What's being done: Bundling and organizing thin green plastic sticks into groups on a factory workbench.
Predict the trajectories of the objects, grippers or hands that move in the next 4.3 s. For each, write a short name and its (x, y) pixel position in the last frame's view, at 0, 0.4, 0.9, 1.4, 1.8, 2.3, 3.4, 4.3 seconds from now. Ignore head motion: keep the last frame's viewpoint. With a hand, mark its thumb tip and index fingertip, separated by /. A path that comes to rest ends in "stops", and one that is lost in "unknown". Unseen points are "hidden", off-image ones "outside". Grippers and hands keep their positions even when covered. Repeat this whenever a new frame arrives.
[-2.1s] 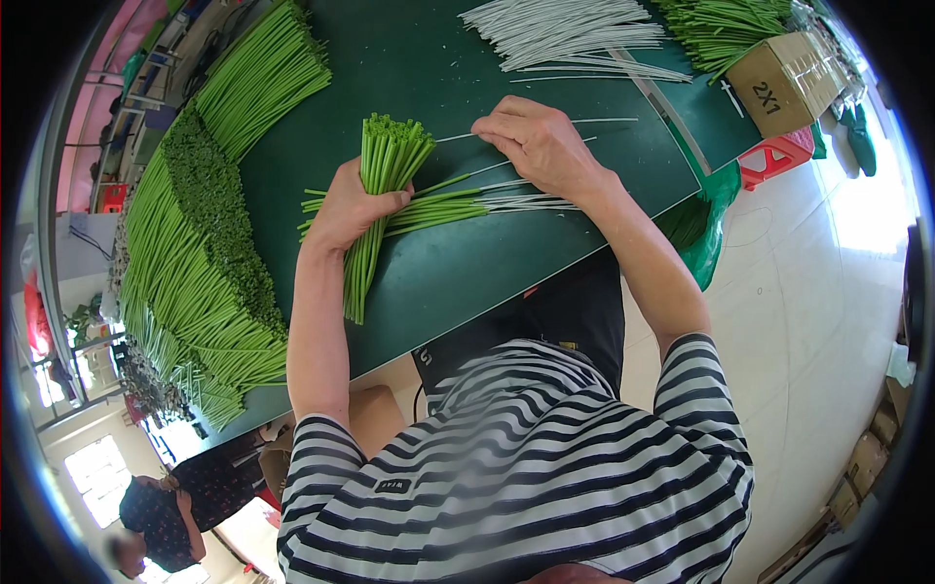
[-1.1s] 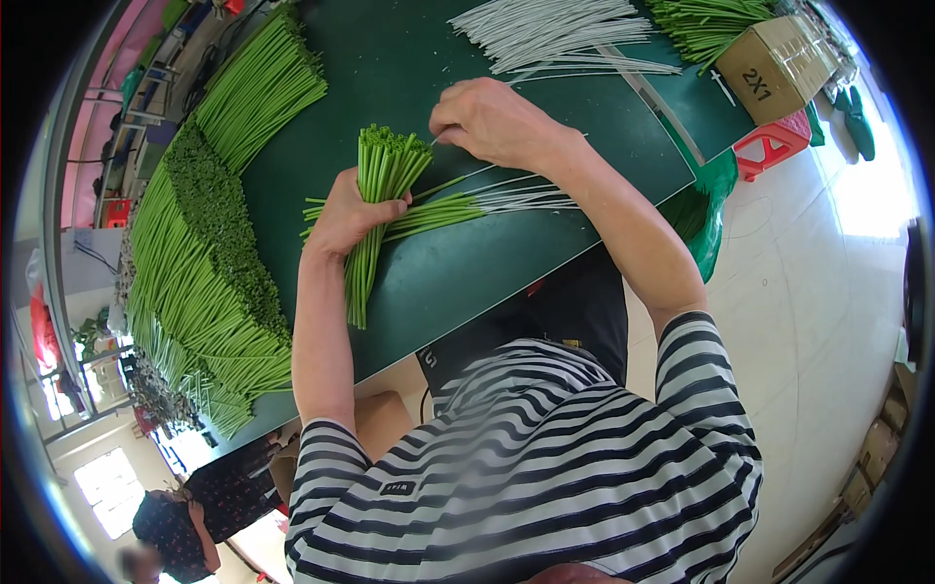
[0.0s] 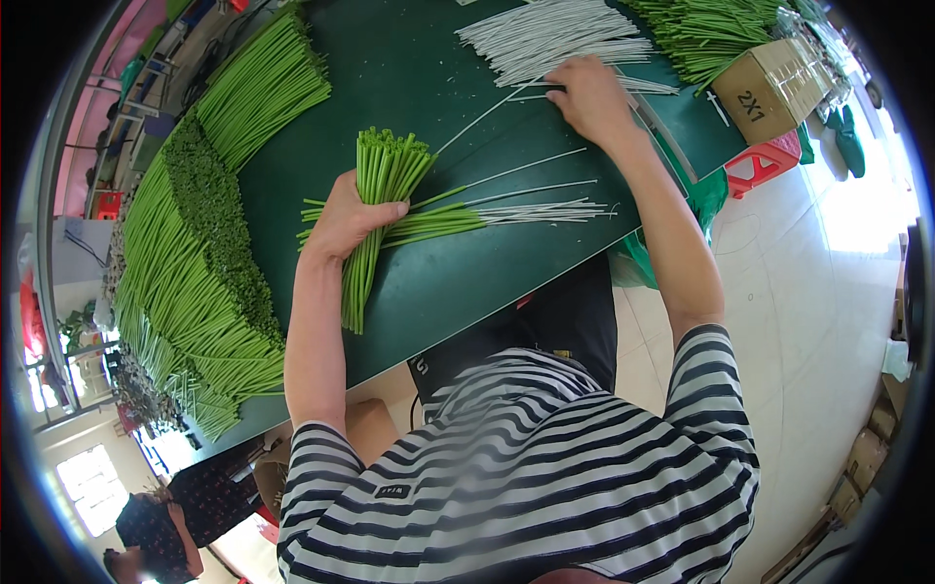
thin white wire: hidden (601, 92) (542, 135) (544, 131) (526, 131) (513, 137) hidden hidden
right hand: (560, 83)/(555, 72) (552, 80)/(547, 75) (483, 143)/(476, 135) (484, 151)/(474, 145) (464, 173)/(454, 164) (464, 171)/(456, 165) (504, 92)/(497, 86) (567, 84)/(565, 81)

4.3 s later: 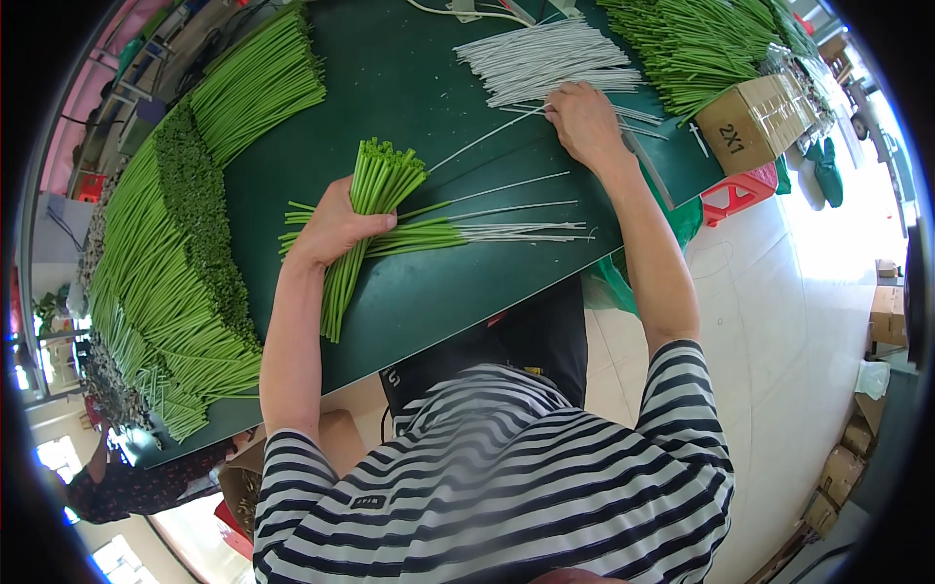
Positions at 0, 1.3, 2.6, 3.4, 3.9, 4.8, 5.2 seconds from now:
thin white wire: (592, 120) (589, 128) (535, 146) (525, 157) (492, 168) (526, 176) (526, 176)
thin white wire: hidden hidden hidden hidden (583, 137) (591, 130) (608, 100)
right hand: (553, 109)/(552, 106) (559, 119)/(558, 111) (541, 151)/(536, 141) (534, 155)/(530, 150) (446, 199)/(444, 190) (584, 130)/(581, 125) (620, 107)/(614, 98)

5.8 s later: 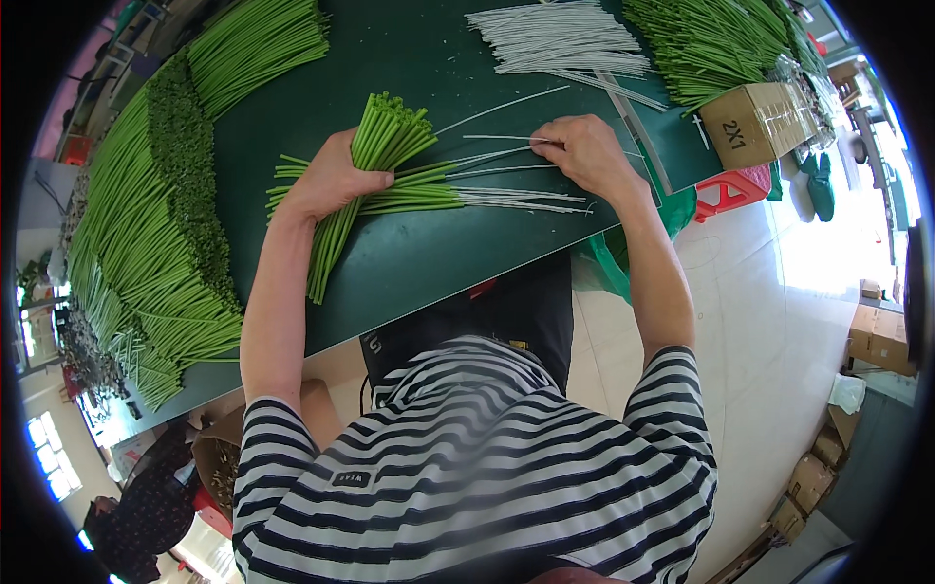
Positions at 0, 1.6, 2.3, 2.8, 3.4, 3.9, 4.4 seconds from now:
thin white wire: (552, 142) (535, 153) (532, 137) (504, 148) stops
right hand: (541, 145)/(538, 140) (517, 153)/(509, 140) (481, 157)/(476, 145) (462, 164)/(459, 156) (481, 159)/(477, 141) (572, 67)/(572, 58) (566, 68)/(560, 59)

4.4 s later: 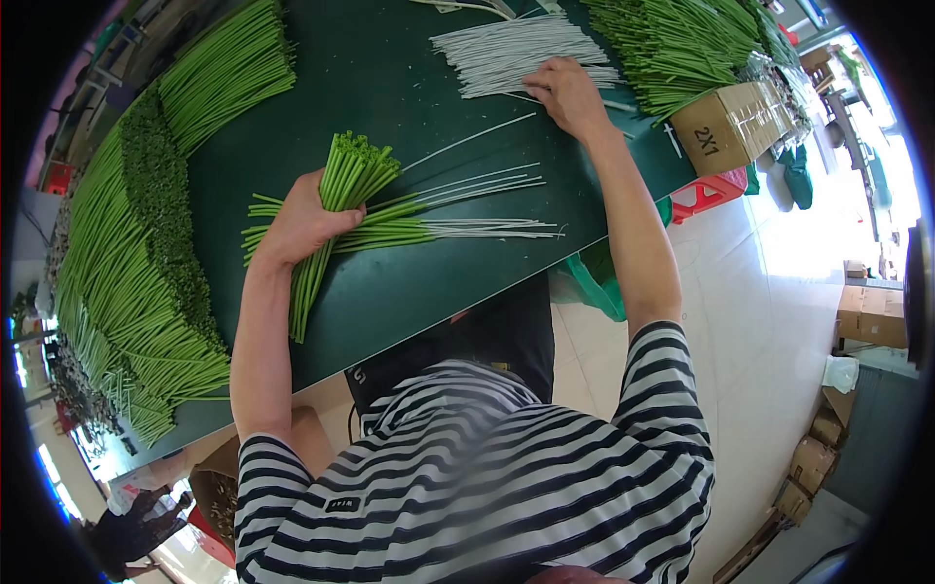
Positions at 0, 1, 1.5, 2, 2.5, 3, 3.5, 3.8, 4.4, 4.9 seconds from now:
thin white wire: (466, 140) (456, 143) (469, 139) (467, 139) (469, 139) (472, 137) (470, 136) (448, 121) stops
thin white wire: (562, 105) (516, 134) (503, 162) (501, 160) (506, 160) (484, 159) (483, 170) stops
thin white wire: hidden hidden (565, 123) (565, 123) (565, 123) (565, 123) (565, 123) (565, 123) (570, 120) (593, 136)
right hand: (535, 87)/(529, 77) (502, 137)/(492, 128) (475, 170)/(466, 160) (476, 166)/(470, 160) (479, 168)/(469, 162) (427, 191)/(413, 180) (415, 204)/(413, 195) (430, 205)/(430, 195) (538, 104)/(537, 101) (557, 130)/(552, 127)

